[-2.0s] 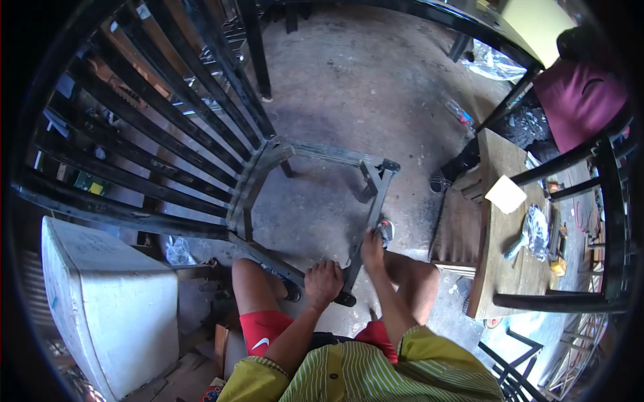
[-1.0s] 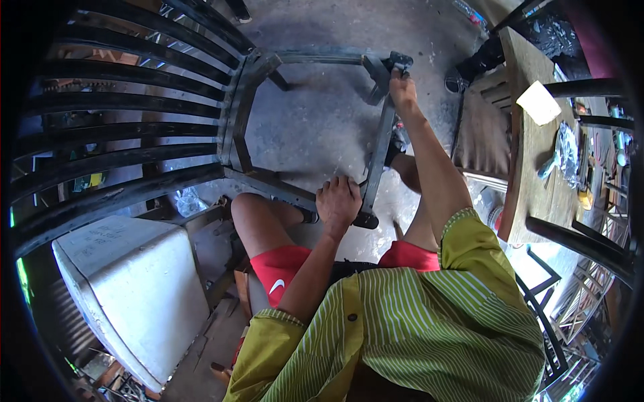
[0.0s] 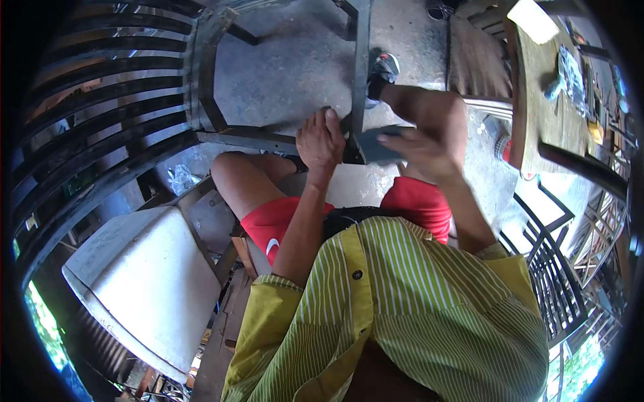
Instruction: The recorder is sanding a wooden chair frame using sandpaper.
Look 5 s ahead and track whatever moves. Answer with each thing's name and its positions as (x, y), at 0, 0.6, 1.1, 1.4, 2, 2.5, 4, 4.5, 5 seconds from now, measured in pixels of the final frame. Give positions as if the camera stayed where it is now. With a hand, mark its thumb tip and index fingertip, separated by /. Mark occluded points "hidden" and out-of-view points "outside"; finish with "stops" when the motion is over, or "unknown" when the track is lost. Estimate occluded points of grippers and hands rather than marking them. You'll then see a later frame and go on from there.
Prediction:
black slat-back wooden chair frame: (201, 80) (224, 55) (226, 54) (219, 57) (217, 71) (198, 97) (189, 89) (188, 74) (179, 59)
flat dark rectangular scraper: (380, 145) (431, 119) (433, 116) (433, 116) (433, 113) (384, 75) outside outside outside
small folded piece of sandpaper: hidden hidden hidden hidden (334, 136) (236, 194) hidden hidden hidden
left hand: (332, 113)/(328, 117) (365, 132)/(355, 125) (367, 160)/(354, 149) (362, 104)/(357, 95) (337, 169)/(337, 160) (229, 188)/(244, 183) (137, 151)/(129, 155) (130, 136)/(125, 137) (103, 101)/(95, 110)
right hand: (387, 141)/(379, 140) (426, 131)/(434, 109) (431, 125)/(438, 105) (430, 124)/(436, 104) (440, 116)/(441, 103) (396, 74)/(382, 87) outside outside outside/(377, 7)

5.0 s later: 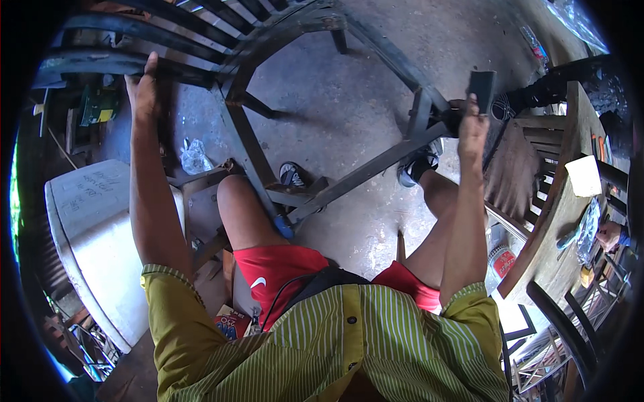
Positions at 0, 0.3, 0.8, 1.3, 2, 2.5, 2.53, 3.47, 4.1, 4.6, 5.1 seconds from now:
black slat-back wooden chair frame: (252, 55) (256, 48) (278, 41) (356, 36) (341, 35) (367, 46) (367, 46) (292, 55) (248, 113) (271, 170) (301, 100)
flat dark rectangular scraper: (481, 90) (464, 91) (479, 107) (518, 115) (516, 111) (460, 131) (455, 133) (295, 197) (207, 93) (237, 100) (201, 119)
left hand: (155, 53)/(143, 55) (217, 104)/(207, 104) (338, 72)/(329, 44) (446, 90)/(398, 88) (466, 165)/(459, 160) (442, 133)/(441, 126) (443, 133)/(443, 126) (284, 204)/(282, 172) (208, 108)/(208, 103) (235, 99)/(234, 95) (199, 127)/(206, 112)
right hand: (471, 97)/(460, 99) (454, 98)/(447, 104) (474, 106)/(454, 105) (515, 110)/(499, 101) (517, 103)/(497, 101) (528, 111)/(507, 105) (528, 111)/(507, 106) (318, 214)/(316, 196) (476, 124)/(475, 100) (475, 141)/(460, 128) (431, 131)/(423, 126)

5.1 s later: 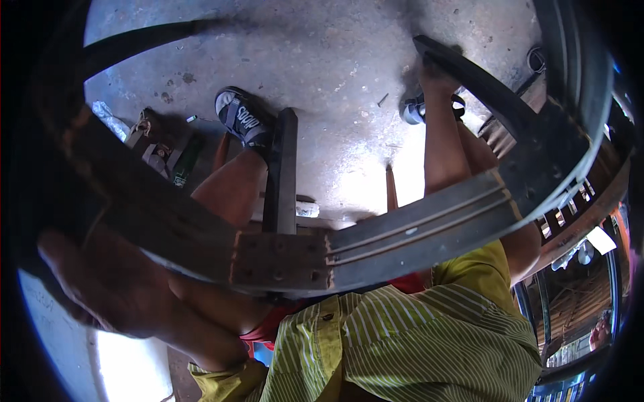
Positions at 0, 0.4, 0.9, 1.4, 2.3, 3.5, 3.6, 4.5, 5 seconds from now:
black slat-back wooden chair frame: (282, 256) (289, 306) (479, 388) (284, 341) (308, 349) (327, 232) (325, 231) (338, 224) (398, 322)
flat dark rectangular scraper: (50, 226) (63, 193) (63, 170) (92, 117) (73, 121) hidden hidden hidden (73, 85)
left hand: (60, 246)/(46, 196) (76, 228)/(48, 218) (85, 196)/(58, 180) (92, 155)/(86, 129) (79, 156)/(69, 129) (72, 251)/(51, 233) (70, 257)/(49, 235) (76, 231)/(46, 228) (78, 141)/(74, 127)
right hand: (464, 59)/(453, 47) (480, 70)/(464, 52) (462, 53)/(449, 42) (518, 116)/(514, 97) (498, 90)/(472, 68) (439, 26)/(418, 34) (439, 27)/(420, 36) (441, 25)/(420, 27) (523, 73)/(501, 53)

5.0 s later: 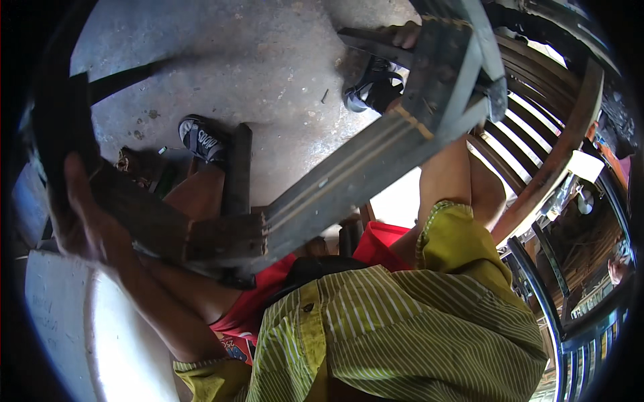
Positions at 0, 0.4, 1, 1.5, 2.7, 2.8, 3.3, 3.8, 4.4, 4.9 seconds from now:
black slat-back wooden chair frame: (226, 236) (221, 231) (261, 167) (265, 131) (175, 57) (165, 52) (171, 73) (170, 63) (178, 67) (167, 66)
left hand: (74, 164)/(70, 159) (77, 160)/(73, 143) (75, 189)/(92, 177) (70, 234)/(78, 212) (57, 248)/(61, 218) (55, 247)/(60, 218) (59, 258)/(64, 232) (59, 247)/(68, 226) (59, 251)/(69, 229) (60, 255)/(69, 231)
right hand: (441, 29)/(413, 18) (495, 63)/(472, 42) (377, 119)/(327, 110) (279, 174)/(239, 162) (224, 234)/(239, 229) (224, 235)/(229, 228) (248, 205)/(237, 182) (247, 197)/(237, 175) (243, 194)/(243, 175) (247, 214)/(247, 197)

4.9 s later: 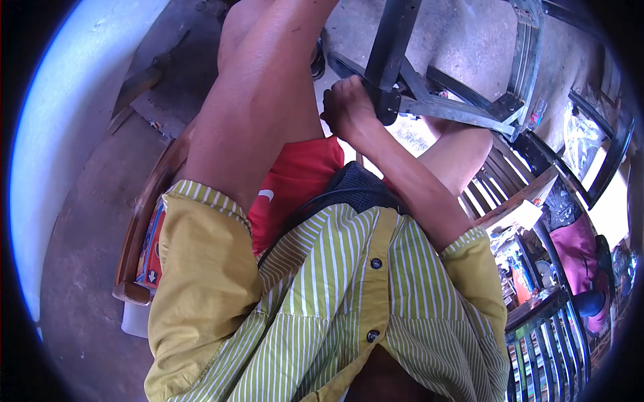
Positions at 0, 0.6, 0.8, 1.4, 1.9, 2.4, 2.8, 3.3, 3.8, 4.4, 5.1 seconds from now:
black slat-back wooden chair frame: (518, 50) (519, 56) (518, 73) outside stops
flat dark rectangular scraper: hidden hidden hidden outside (436, 169) (453, 165) (462, 160) (441, 121) (435, 112) stops
left hand: outside outside outside (452, 9)/(439, 2) (432, 175)/(438, 159) (410, 45)/(394, 7) (405, 76)/(392, 65) unknown
right hand: (326, 115)/(332, 103) (331, 114)/(352, 89) (357, 137)/(361, 133) (384, 140)/(381, 133) (448, 171)/(436, 144) (456, 168)/(445, 156) (463, 158)/(451, 150) (445, 115)/(421, 110) (438, 108)/(414, 104) (441, 107)/(420, 101) (444, 106)/(423, 99)

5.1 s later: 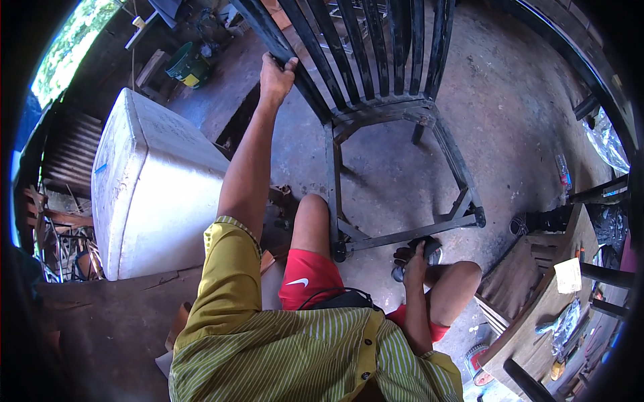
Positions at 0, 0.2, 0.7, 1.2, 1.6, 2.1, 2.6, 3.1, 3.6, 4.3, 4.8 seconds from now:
flat dark rectangular scraper: (425, 246) (427, 246) (419, 244) (424, 250) (422, 250) (404, 254) (398, 252) (386, 253) (424, 248) (527, 313) (532, 319)
small folded piece of sandpaper: (280, 63) (292, 99) hidden hidden hidden hidden hidden hidden hidden hidden hidden
left hand: (295, 61)/(278, 57) (301, 97)/(286, 82) (326, 215)/(319, 192) (335, 219)/(334, 199) (335, 218)/(334, 198) (335, 217)/(333, 197) (335, 216)/(333, 197) (326, 211)/(328, 194) (322, 206)/(325, 191) (323, 207)/(325, 196) (323, 207)/(324, 196)
right hand: (424, 241)/(411, 244) (429, 243)/(407, 250) (420, 241)/(400, 254) (418, 249)/(414, 264) (414, 250)/(414, 265) (397, 258)/(403, 263) (393, 258)/(396, 256) (384, 258)/(386, 257) (415, 255)/(409, 263) (529, 311)/(525, 305) (531, 323)/(529, 315)

